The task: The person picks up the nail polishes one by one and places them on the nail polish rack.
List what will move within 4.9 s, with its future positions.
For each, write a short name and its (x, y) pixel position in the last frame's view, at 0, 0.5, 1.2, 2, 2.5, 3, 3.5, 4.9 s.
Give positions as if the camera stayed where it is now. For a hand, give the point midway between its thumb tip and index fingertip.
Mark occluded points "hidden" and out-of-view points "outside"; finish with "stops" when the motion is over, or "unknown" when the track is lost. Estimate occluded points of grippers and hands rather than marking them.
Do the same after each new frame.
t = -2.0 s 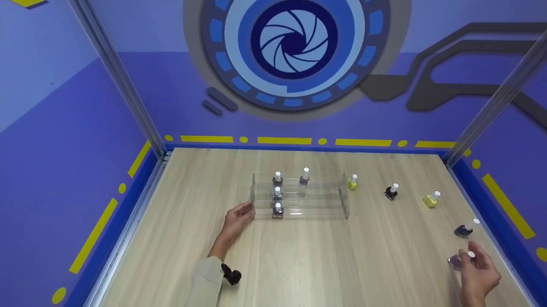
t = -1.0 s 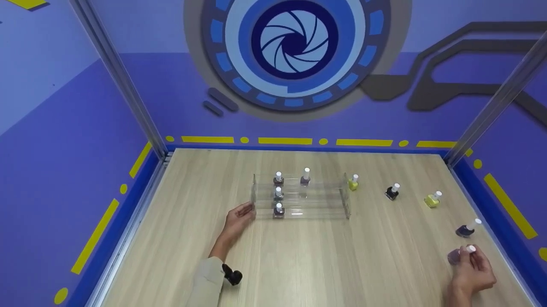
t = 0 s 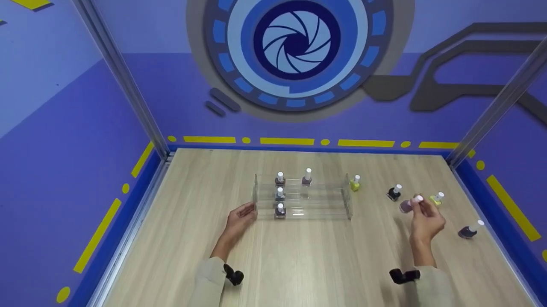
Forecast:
mauve nail polish bottle: (410, 204) (377, 188) (334, 184) (309, 192) stops
right hand: (418, 200) (383, 185) (337, 181) (312, 190) (310, 192) (327, 190) (388, 185) (480, 224)

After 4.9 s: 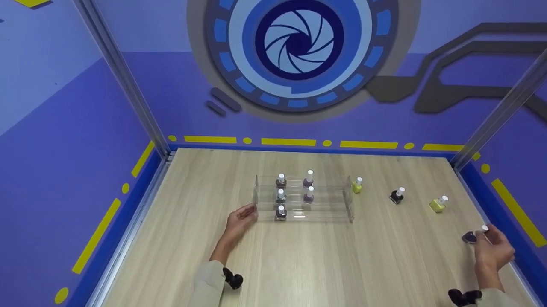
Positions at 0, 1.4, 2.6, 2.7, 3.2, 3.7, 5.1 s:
dark navy nail polish bottle: (473, 235) (464, 224) (386, 200) (380, 200) (344, 203) (318, 204) (308, 211)
right hand: (484, 229) (474, 217) (395, 197) (387, 197) (350, 201) (324, 202) (338, 192)

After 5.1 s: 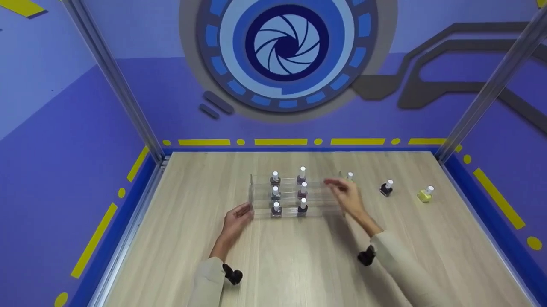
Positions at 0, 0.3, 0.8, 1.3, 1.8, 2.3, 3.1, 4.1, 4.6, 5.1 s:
black nail polish bottle: (386, 188) (386, 188) (386, 188) (386, 188) (386, 188) (386, 188) (367, 162) (325, 174) (322, 177) (323, 178)
right hand: (330, 186) (369, 163) (392, 166) (392, 181) (390, 186) (389, 184) (371, 158) (328, 171) (325, 175) (325, 175)

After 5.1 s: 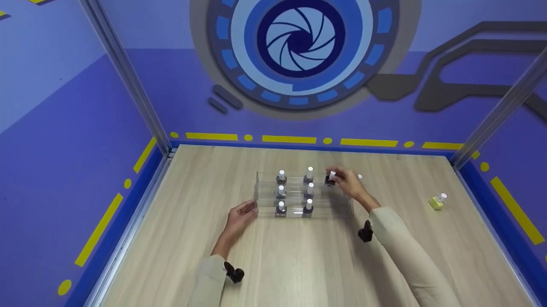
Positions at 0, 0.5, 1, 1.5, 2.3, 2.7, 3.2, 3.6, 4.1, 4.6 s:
right hand: (333, 176) (334, 175) (357, 164) (373, 172) (366, 180) (363, 181) (361, 181) (360, 182) (361, 182) (367, 183)

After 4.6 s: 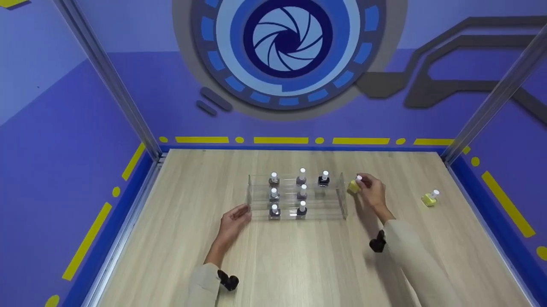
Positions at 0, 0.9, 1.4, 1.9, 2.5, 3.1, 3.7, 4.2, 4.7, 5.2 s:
yellow nail polish bottle: (355, 185) (353, 184) (336, 188) (328, 191) (326, 191) stops
right hand: (360, 182) (358, 182) (339, 185) (333, 189) (330, 189) (328, 193) (334, 191) (378, 182) (421, 181) (439, 190)

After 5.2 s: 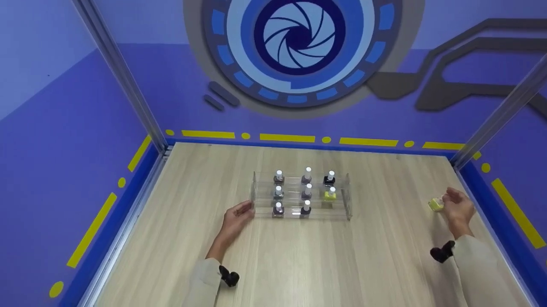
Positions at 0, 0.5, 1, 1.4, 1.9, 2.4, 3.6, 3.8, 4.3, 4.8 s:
yellow nail polish bottle: (436, 204) (437, 203) (436, 205) (437, 210) (440, 207) (429, 189) (386, 186) (377, 187) (360, 191) (345, 198)
right hand: (446, 195) (444, 200) (441, 203) (444, 207) (447, 203) (435, 186) (392, 182) (383, 183) (364, 187) (348, 195)

